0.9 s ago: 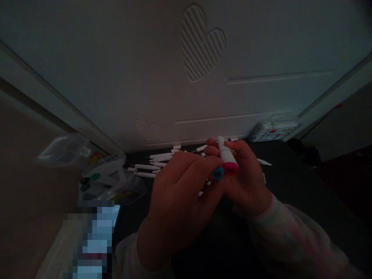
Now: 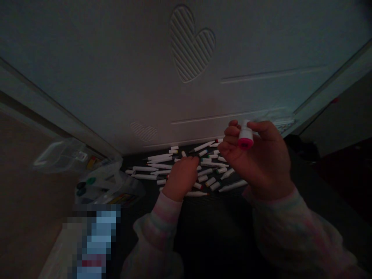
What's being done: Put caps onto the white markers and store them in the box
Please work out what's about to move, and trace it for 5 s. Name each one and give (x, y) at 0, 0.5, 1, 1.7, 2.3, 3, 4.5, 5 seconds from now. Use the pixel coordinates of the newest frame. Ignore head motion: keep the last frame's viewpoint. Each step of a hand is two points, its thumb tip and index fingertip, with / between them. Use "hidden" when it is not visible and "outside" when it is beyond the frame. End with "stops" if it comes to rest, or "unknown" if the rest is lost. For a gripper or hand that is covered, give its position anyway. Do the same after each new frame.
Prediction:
white marker with magenta tip: (245, 134) (245, 135) (245, 134) (244, 135) (243, 135) (244, 134) (243, 135) (225, 144)
left hand: (194, 169)/(197, 167) (190, 168)/(191, 168) (183, 169)/(183, 173) (199, 183)/(199, 185) (204, 184)/(204, 187) (206, 183)/(205, 184) (193, 180)/(194, 183) (211, 182)/(212, 173)
right hand: (246, 124)/(248, 121) (245, 125)/(252, 122) (244, 125)/(250, 124) (243, 125)/(250, 124) (244, 125)/(251, 124) (246, 124)/(246, 123) (245, 125)/(249, 125) (225, 136)/(224, 135)

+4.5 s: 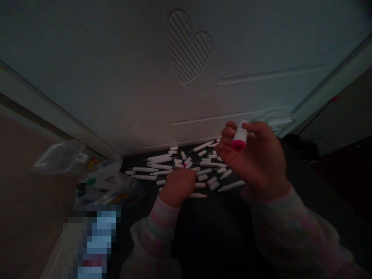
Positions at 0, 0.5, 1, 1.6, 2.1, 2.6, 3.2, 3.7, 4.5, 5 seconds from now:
white marker with magenta tip: (240, 136) (222, 144) (225, 144) (234, 139) (234, 139) (238, 137) (320, 109) (282, 120) (252, 128) (221, 138)
white cap with light pink end: hidden (207, 175) (196, 172) (193, 181) (191, 187) (191, 187) (191, 187) (191, 187) (191, 187) hidden
left hand: (193, 180)/(193, 183) (208, 181)/(209, 173) (200, 174)/(199, 173) (194, 179)/(196, 182) (188, 175)/(187, 176) (183, 159)/(184, 163) (185, 162)/(185, 163) (186, 162)/(184, 163) (193, 156)/(194, 153) (199, 162)/(200, 155)
right hand: (241, 125)/(246, 126) (222, 136)/(221, 135) (226, 135)/(224, 133) (233, 131)/(237, 130) (232, 131)/(235, 130) (238, 127)/(241, 126) (321, 109)/(320, 109) (283, 112)/(274, 106) (253, 119)/(256, 119) (219, 132)/(222, 132)

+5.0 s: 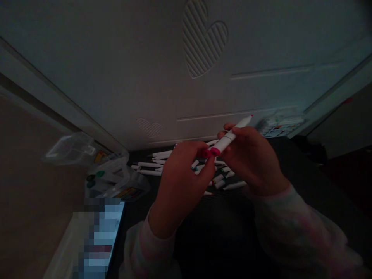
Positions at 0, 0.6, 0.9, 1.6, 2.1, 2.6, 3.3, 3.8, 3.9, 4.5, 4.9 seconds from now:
white marker with magenta tip: (232, 135) (227, 142) (225, 142) (220, 144) (222, 145) (222, 145) (221, 144) (221, 140) (221, 139) (219, 132) (194, 124)
white cap with magenta end: (209, 153) (215, 158) (215, 157) (211, 153) (212, 151) (211, 151) (211, 153) (206, 146) (205, 146) (204, 143) (203, 142)
left hand: (208, 158)/(209, 151) (217, 160)/(220, 150) (215, 161)/(219, 149) (214, 158)/(216, 144) (214, 162)/(216, 149) (217, 161)/(217, 149) (215, 161)/(217, 147) (216, 162)/(213, 150) (214, 160)/(212, 149) (209, 152)/(208, 145) (193, 136)/(198, 139)
right hand: (230, 128)/(233, 128) (225, 127)/(225, 132) (223, 126)/(225, 134) (219, 131)/(213, 137) (218, 134)/(215, 137) (218, 133)/(217, 136) (221, 129)/(219, 136) (218, 135)/(217, 139) (216, 136)/(216, 138) (215, 142)/(209, 140) (205, 149)/(201, 137)

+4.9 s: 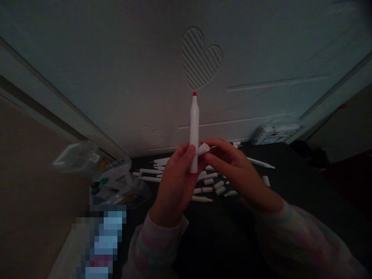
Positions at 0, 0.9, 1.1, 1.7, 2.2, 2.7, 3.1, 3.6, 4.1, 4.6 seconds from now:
white marker with magenta tip: (194, 133) (185, 137) (191, 142) (195, 152) (196, 156) (196, 158) (196, 158) (200, 156) (199, 156) (214, 156)
white cap with magenta end: (203, 150) (213, 158) (223, 154) (261, 139) (256, 137) (251, 138) (247, 141) (236, 148) (232, 149) (244, 148)
left hand: (193, 145)/(198, 147) (184, 148)/(190, 154) (186, 151)/(192, 158) (187, 161)/(190, 158) (191, 164)/(193, 162) (190, 167)/(193, 164) (190, 167)/(193, 162) (188, 167)/(191, 159) (187, 166)/(189, 158) (197, 168)/(201, 158)
right hand: (205, 156)/(201, 145) (206, 167)/(210, 155) (215, 160)/(219, 151) (259, 141)/(257, 132) (245, 143)/(248, 134) (245, 147)/(242, 133) (242, 149)/(236, 137) (233, 155)/(226, 147) (230, 159)/(223, 146) (211, 166)/(204, 153)

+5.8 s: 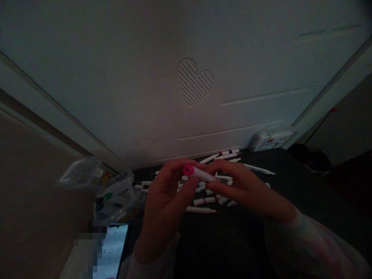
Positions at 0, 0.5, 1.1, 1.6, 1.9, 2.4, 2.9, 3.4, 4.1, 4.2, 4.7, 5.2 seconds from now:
white marker with magenta tip: (208, 178) (209, 179) (216, 181) (221, 173) (220, 176) (220, 184) (220, 187) (207, 182) (206, 182) (206, 181) (213, 184) (215, 186)
white cap with magenta end: (192, 171) (184, 172) (177, 175) (177, 174) (177, 179) (175, 189) (175, 193) (164, 191) (165, 190) (165, 190) (174, 192) (179, 190)
left hand: (195, 177)/(196, 166) (195, 176)/(189, 168) (190, 179)/(179, 171) (186, 175)/(175, 170) (191, 179)/(180, 174) (190, 186)/(192, 180) (203, 196)/(199, 185) (190, 192)/(188, 183) (189, 189)/(188, 181) (189, 190)/(188, 181) (199, 193)/(196, 184) (187, 198)/(193, 162)
right hand: (206, 187)/(203, 182) (213, 189)/(197, 176) (237, 185)/(219, 174) (261, 151)/(236, 163) (257, 147)/(241, 172) (259, 154)/(243, 179) (258, 159)/(240, 179) (239, 182)/(228, 175) (240, 160)/(227, 177) (239, 161)/(228, 176) (231, 188)/(226, 183) (230, 195)/(223, 189)

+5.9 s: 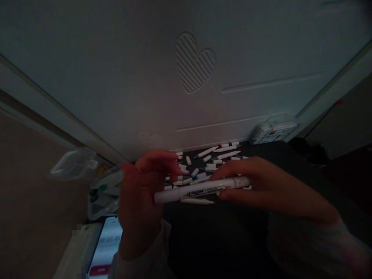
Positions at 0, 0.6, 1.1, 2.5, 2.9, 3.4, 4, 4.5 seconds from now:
white marker with magenta tip: (203, 188) (204, 188) (205, 187) (197, 182) (207, 179) (217, 178) (222, 183) (220, 182)
white cap with magenta end: (167, 196) (168, 195) (169, 193) (160, 184) (152, 184) (149, 186) (151, 190) (155, 187)
left hand: (127, 155)/(177, 163) (149, 152)/(182, 165) (154, 151)/(181, 165) (155, 153)/(159, 160) (148, 151)/(154, 160) (141, 148)/(149, 159) (141, 148)/(152, 161) (146, 150)/(153, 162)
right hand: (219, 197)/(210, 188) (220, 197)/(212, 190) (221, 196)/(211, 185) (219, 187)/(214, 182) (223, 187)/(219, 178) (234, 186)/(234, 178) (240, 189)/(238, 180) (235, 191)/(233, 181)

